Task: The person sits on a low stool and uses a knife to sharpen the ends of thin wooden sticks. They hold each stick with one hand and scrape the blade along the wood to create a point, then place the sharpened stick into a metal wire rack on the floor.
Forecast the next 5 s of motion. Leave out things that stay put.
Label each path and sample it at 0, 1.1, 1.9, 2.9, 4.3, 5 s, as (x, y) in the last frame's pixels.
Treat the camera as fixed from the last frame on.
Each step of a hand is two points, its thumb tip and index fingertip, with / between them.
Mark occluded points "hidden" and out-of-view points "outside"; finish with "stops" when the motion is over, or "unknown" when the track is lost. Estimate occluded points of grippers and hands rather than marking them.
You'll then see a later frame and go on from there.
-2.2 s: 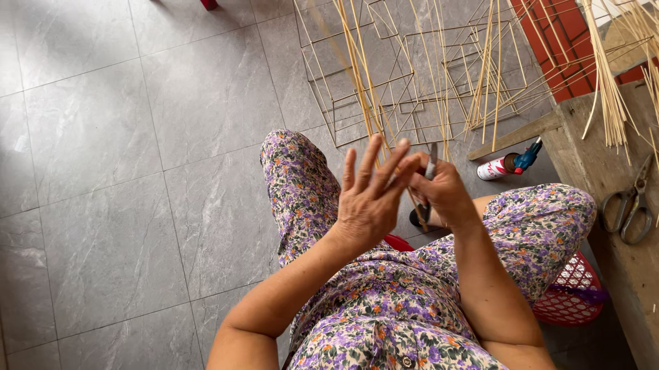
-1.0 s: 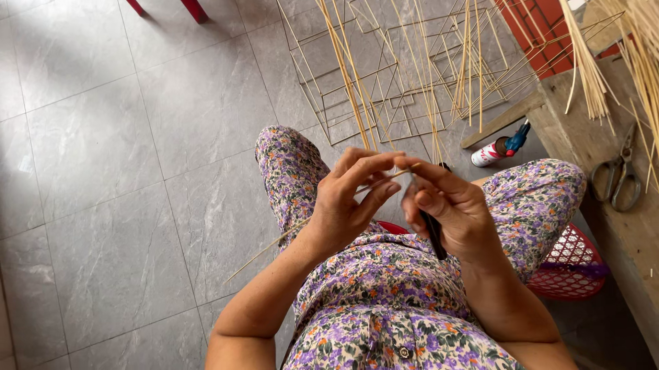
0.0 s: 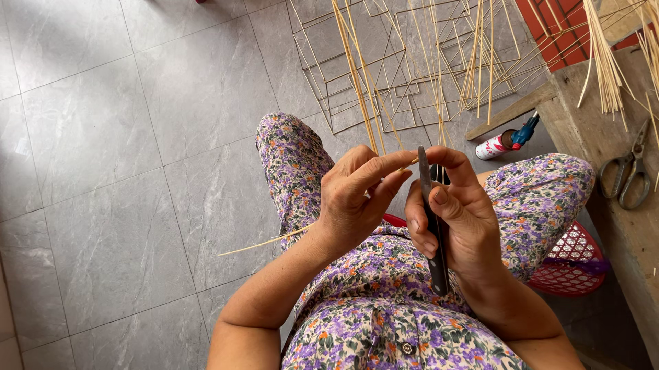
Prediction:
black-handled knife: (431, 220) (431, 216) (408, 205) (300, 123) (441, 127) (543, 120)
thin wooden stick: (321, 220) (321, 209) (375, 160) (303, 148) (418, 135) (433, 155)
left hand: (405, 173)/(412, 151) (400, 170)/(407, 151) (379, 170)/(386, 155) (277, 169)/(284, 158) (353, 195)/(371, 206) (333, 216)/(337, 236)
right hand: (444, 190)/(425, 154) (436, 182)/(419, 155) (409, 171)/(393, 149) (333, 139)/(317, 124) (433, 128)/(435, 103) (541, 90)/(540, 83)

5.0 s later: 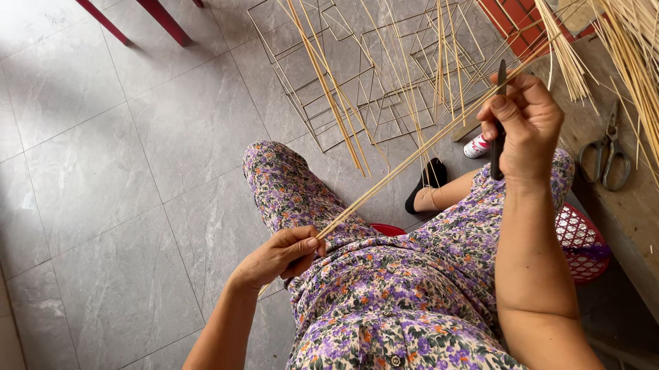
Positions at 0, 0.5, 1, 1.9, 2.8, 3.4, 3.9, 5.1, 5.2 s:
black-handled knife: (498, 121) (502, 124) (503, 148) (354, 185) (489, 129) (471, 130) (437, 122) (530, 60) (528, 60)
thin wooden stick: (402, 166) (407, 166) (325, 157) (339, 132) (458, 148) (451, 115) (411, 101) (429, 116) (426, 117)
thin wooden stick: hidden hidden hidden hidden (275, 94) (292, 127) (282, 124) stops
left hand: (316, 236)/(323, 255) (333, 221)/(345, 231) (302, 199)/(313, 200) (339, 131)/(338, 131) (267, 63)/(268, 51) (299, 111)/(287, 96) (295, 137)/(279, 126) (384, 172)/(397, 171) (386, 171)/(399, 169)
right hand: (490, 94)/(489, 87) (497, 94)/(496, 87) (514, 96)/(511, 90) (337, 186)/(331, 193) (500, 87)/(489, 87) (459, 98)/(452, 93) (415, 81)/(416, 74) (528, 10)/(513, 16) (519, 15)/(504, 30)

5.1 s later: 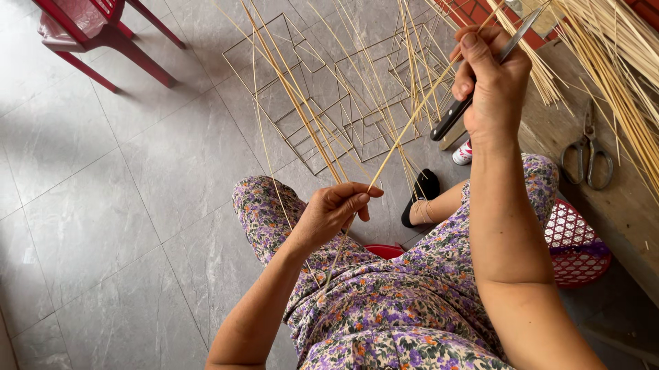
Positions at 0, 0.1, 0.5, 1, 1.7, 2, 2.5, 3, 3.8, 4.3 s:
black-handled knife: (484, 78) (482, 79) (420, 109) (485, 176) (596, 209) (451, 216) (441, 230) (428, 205) (445, 188) (445, 193)
thin wooden stick: (399, 139) (397, 139) (372, 138) (301, 130) (309, 130) (341, 131) (342, 147) (371, 144) (406, 124) (414, 130)
left hand: (365, 195)/(379, 192) (367, 195)/(380, 190) (369, 155)/(386, 149) (296, 111)/(311, 105) (275, 96)/(276, 82) (325, 109)/(326, 96) (298, 113)/(288, 92) (319, 158)/(319, 146) (275, 204)/(270, 195) (291, 210)/(284, 210)
right hand: (473, 35)/(462, 39) (466, 40)/(456, 53) (389, 99)/(397, 116) (461, 168)/(458, 181) (555, 175)/(548, 171) (425, 212)/(424, 206) (407, 215)/(404, 220) (397, 187)/(395, 192) (420, 159)/(420, 159) (420, 164)/(421, 162)

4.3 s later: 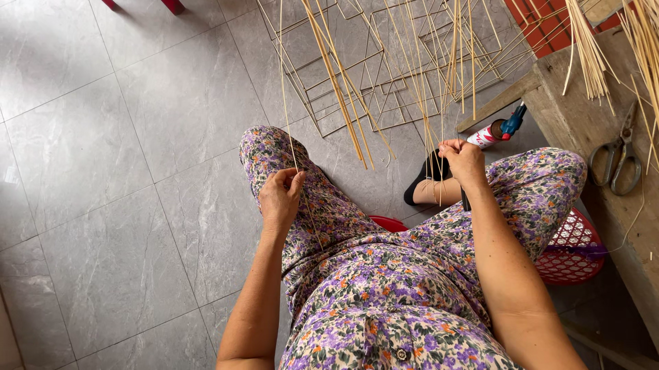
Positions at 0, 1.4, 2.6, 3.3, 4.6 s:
black-handled knife: (462, 180) (425, 177) (417, 219) (411, 222) (409, 221)
thin wooden stick: (287, 125) (298, 188) (303, 243) (299, 248) (300, 238)
left hand: (302, 174)/(294, 172) (340, 201)/(338, 195) (385, 179)/(394, 161) (389, 181)/(393, 166) (382, 177)/(387, 160)
right hand: (442, 146)/(442, 144) (388, 177)/(385, 175) (426, 203)/(411, 154) (422, 204)/(406, 163) (420, 202)/(402, 166)

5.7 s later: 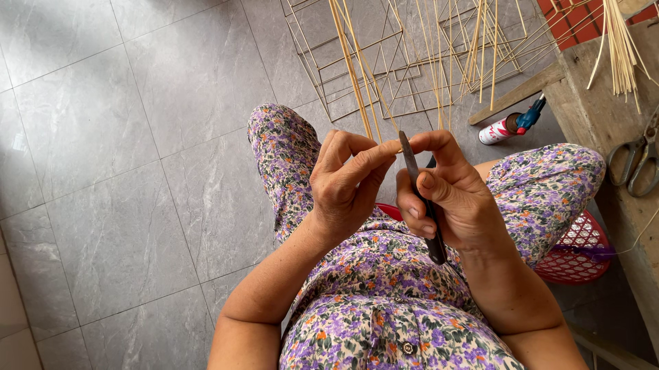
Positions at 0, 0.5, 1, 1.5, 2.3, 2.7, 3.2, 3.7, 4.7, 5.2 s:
black-handled knife: (421, 197) (420, 193) (417, 195) (419, 189) (424, 185) (505, 150) (396, 148) (441, 141) (437, 150) (486, 133)
thin wooden stick: (321, 206) (321, 200) (319, 194) (316, 194) (378, 152) (420, 124) (376, 132) (424, 143) (449, 127) (436, 146)
left hand: (391, 157)/(398, 140) (385, 152)/(391, 135) (385, 151)/(392, 135) (386, 157)/(392, 138) (377, 160)/(388, 145) (344, 136)/(347, 112) (331, 172)/(337, 160) (375, 199)/(381, 216) (400, 167)/(411, 190) (354, 207)/(358, 228)
right hand: (429, 176)/(411, 145) (427, 169)/(406, 142) (425, 174)/(404, 144) (428, 162)/(411, 135) (433, 156)/(409, 127) (527, 146)/(532, 110) (391, 161)/(379, 155) (430, 150)/(429, 106) (434, 156)/(433, 134) (481, 119)/(477, 103)

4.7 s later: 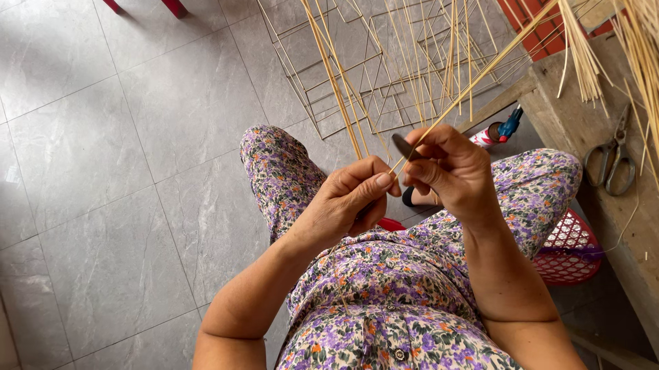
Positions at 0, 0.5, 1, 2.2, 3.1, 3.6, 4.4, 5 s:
black-handled knife: (416, 158) (460, 141) (408, 151) (561, 98) (410, 163) (409, 169) (580, 202) hidden
thin wooden stick: (424, 136) (415, 154) (413, 134) (420, 154) (370, 142) (336, 137) (290, 103) (326, 95)
left hand: (381, 175)/(393, 197) (342, 215)/(347, 236) (374, 169)/(391, 185) (299, 221)/(305, 239) (355, 160)/(369, 164) (335, 120)/(349, 122) (223, 50)/(230, 34) (271, 54)/(277, 43)
right hand: (413, 164)/(411, 143) (454, 127)/(450, 113) (405, 157)/(404, 141) (573, 67)/(568, 69) (387, 140)/(386, 140) (388, 148)/(387, 149) (584, 171)/(584, 181) (633, 238)/(626, 239)

